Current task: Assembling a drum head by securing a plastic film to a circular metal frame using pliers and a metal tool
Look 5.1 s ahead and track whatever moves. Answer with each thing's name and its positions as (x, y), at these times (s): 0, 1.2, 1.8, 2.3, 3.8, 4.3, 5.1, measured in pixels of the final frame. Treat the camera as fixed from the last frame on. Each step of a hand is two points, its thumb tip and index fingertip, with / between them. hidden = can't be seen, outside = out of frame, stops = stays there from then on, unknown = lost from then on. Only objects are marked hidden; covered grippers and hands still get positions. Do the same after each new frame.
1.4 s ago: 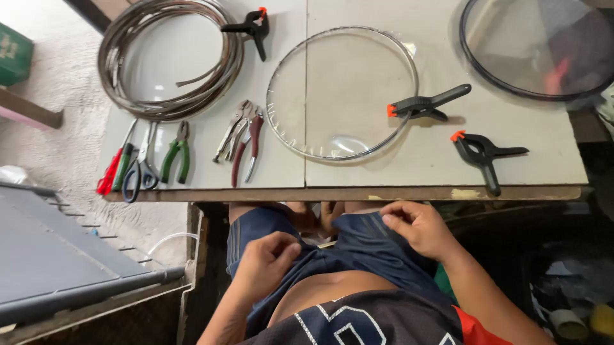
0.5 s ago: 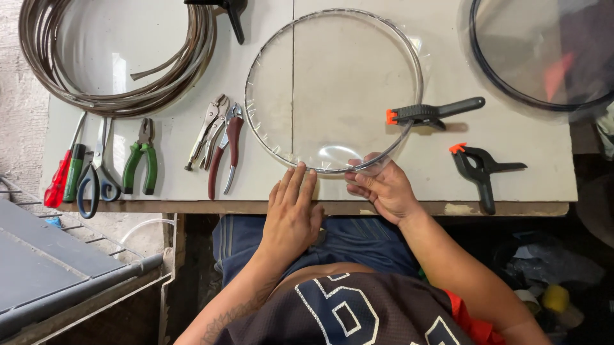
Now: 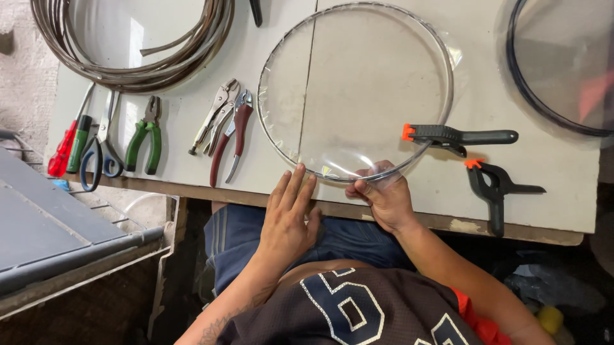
metal hoop with clear plastic film: (355, 92) (359, 89) (368, 90) stops
red-handled pliers: (233, 134) (233, 134) (233, 134) (233, 134) (227, 145) (230, 148) (240, 142)
left hand: (315, 209)/(314, 176) (346, 170)/(337, 173) (341, 175)/(336, 161) (207, 155)/(198, 139) (206, 158)/(209, 160) (204, 153)/(206, 162) (213, 135)/(213, 141)
right hand: (356, 183)/(371, 175) (357, 176)/(371, 178) stops

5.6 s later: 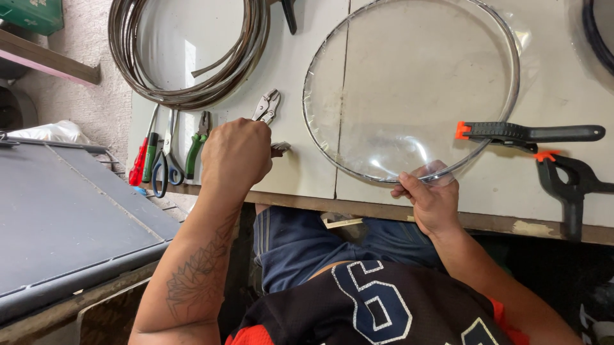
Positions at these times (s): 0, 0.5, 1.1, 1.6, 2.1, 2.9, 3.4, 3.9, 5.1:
black spring clamp with orange tips: (518, 134) (520, 134) (519, 133) (519, 135) (518, 134) (519, 135) (519, 135) (516, 136) (510, 144)
red-handled pliers: (277, 150) (278, 150) (279, 164) (278, 169) stops
silver locking pliers: (265, 110) (265, 110) (265, 110) (254, 124) (255, 126) (255, 128) (255, 127) (255, 127) (245, 210)
left hand: (249, 151)/(253, 154) (250, 159)/(256, 160) (264, 163)/(258, 154) (254, 148)/(246, 135) (257, 156)/(244, 135) (258, 156)/(245, 136) (259, 158)/(246, 136) (259, 152)/(246, 137) (260, 238)/(272, 185)

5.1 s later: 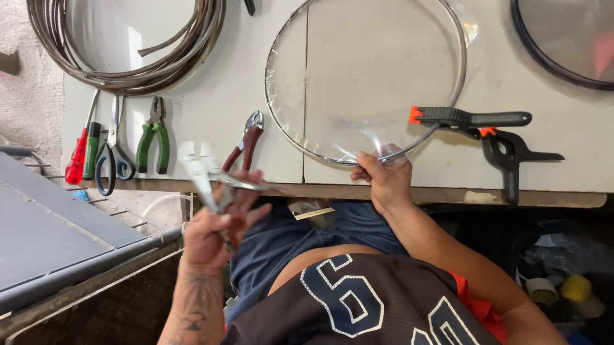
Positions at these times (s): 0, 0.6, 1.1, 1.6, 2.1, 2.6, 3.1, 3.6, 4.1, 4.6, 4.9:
silver locking pliers: (213, 182) (316, 199) (326, 196) (333, 193) (339, 192) (337, 194) (338, 194) (334, 197) (266, 154) (249, 161) (249, 161)
left hand: (228, 225)/(238, 169) (311, 254)/(326, 200) (322, 243)/(326, 182) (329, 237)/(331, 177) (334, 235)/(335, 176) (337, 236)/(341, 193) (336, 235)/(344, 198) (329, 240)/(331, 189) (272, 184)/(240, 153) (337, 154)/(334, 146) (338, 147)/(327, 151)
right hand: (357, 152)/(373, 161) (348, 149)/(361, 160) (349, 147)/(362, 158) (349, 147)/(361, 157) (350, 145)/(362, 157) (347, 146)/(361, 159) (347, 151)/(360, 156) (345, 160)/(357, 156) (347, 158)/(363, 155) (346, 160)/(364, 155) (346, 154)/(362, 154)

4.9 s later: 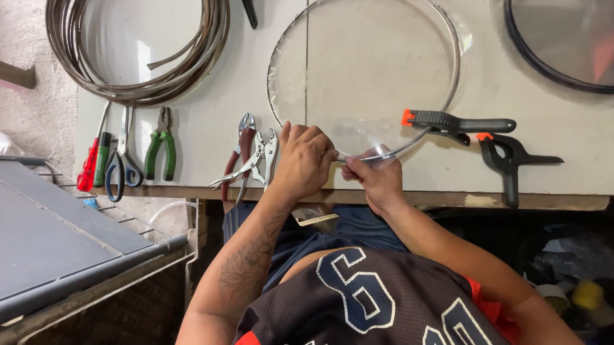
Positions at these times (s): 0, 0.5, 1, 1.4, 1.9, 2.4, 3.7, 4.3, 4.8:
silver locking pliers: (254, 163) (254, 163) (255, 161) (300, 201) (332, 198) (335, 197) (337, 197) (339, 198) (326, 195)
left hand: (338, 153)/(327, 156) (322, 167)/(297, 136) (256, 200)/(226, 166) (316, 256)/(321, 203) (333, 242)/(341, 210) (337, 242)/(340, 202) (342, 238)/(343, 222) (345, 238)/(346, 226) (331, 239)/(337, 219)
right hand: (346, 160)/(362, 160) (348, 156)/(364, 160) (348, 152)/(365, 159) (347, 150)/(364, 158) (348, 150)/(364, 159) (348, 150)/(364, 159) (349, 151)/(363, 162) (349, 151)/(361, 162) (341, 157)/(349, 168)

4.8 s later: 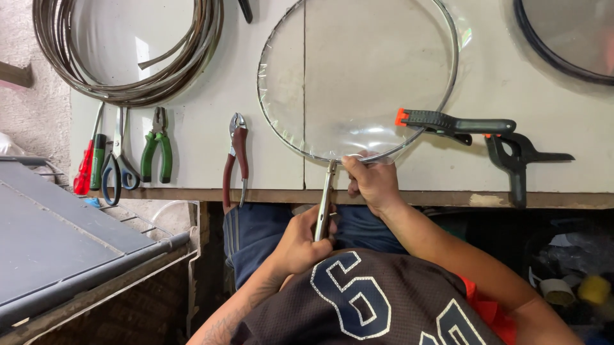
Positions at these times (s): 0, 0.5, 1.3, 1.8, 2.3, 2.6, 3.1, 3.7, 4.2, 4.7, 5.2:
metal hoop with clear plastic film: (358, 73) (359, 71) (358, 70) (357, 71) (357, 71) (357, 71) (358, 70) (349, 74) (348, 82) (354, 89) (354, 90)
black spring clamp with orange tips: (447, 123) (450, 120) (450, 119) (450, 119) (449, 119) (449, 120) (448, 120) (436, 128) (444, 131) (445, 143) (440, 150)
silver locking pliers: (324, 201) (328, 200) (337, 198) (337, 199) (337, 199) (337, 199) (337, 199) (326, 199) (332, 198) (335, 201) (331, 204)
left hand: (332, 241)/(337, 221) (332, 242)/(340, 214) (342, 243)/(346, 207) (342, 241)/(346, 212) (343, 242)/(348, 218) (346, 242)/(347, 223) (346, 239)/(348, 224) (333, 234)/(332, 226) (335, 224)/(334, 232) (247, 177)/(215, 159) (247, 172)/(225, 153)
right hand: (341, 157)/(349, 168) (347, 153)/(351, 164) (348, 153)/(352, 166) (348, 154)/(351, 166) (348, 152)/(352, 165) (348, 153)/(352, 166) (346, 154)/(349, 166) (345, 236)/(336, 232) (327, 254)/(302, 258) (321, 261)/(321, 265) (319, 259)/(322, 266)

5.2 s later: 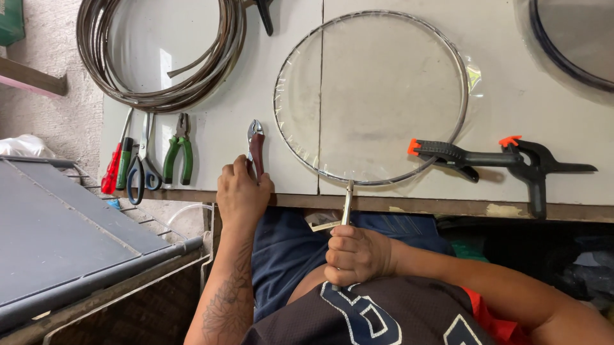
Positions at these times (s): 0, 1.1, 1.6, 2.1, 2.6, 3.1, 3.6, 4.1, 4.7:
metal hoop with clear plastic film: (371, 98) (378, 106) (378, 109) (380, 110) (377, 115) (375, 116) (375, 114) (376, 113) (376, 109)
black spring clamp with orange tips: (457, 156) (474, 168) (477, 167) (480, 167) (479, 172) (474, 175) stops
red-handled pliers: (255, 156) (305, 208) (309, 209) (312, 208) (311, 210) (307, 210) (307, 210) (312, 210) (317, 211)
silver locking pliers: (346, 208) (360, 216) (361, 220) (362, 221) (361, 226) (358, 228) (354, 221) (355, 221) (352, 215)
left hand: (264, 177)/(244, 158) (317, 221)/(308, 238) (311, 238)/(329, 219) (313, 236)/(333, 216) (314, 232)/(329, 215) (306, 228)/(312, 227) (307, 237)/(318, 231) (312, 231)/(322, 226) (315, 235)/(331, 223)
right hand: (334, 261)/(336, 270) (337, 268)/(347, 294) (343, 288)/(349, 301) (346, 296)/(352, 305) (341, 298)/(349, 313) (338, 302)/(349, 315) (334, 288)/(343, 306) (337, 292)/(342, 306) (329, 272)/(340, 295)

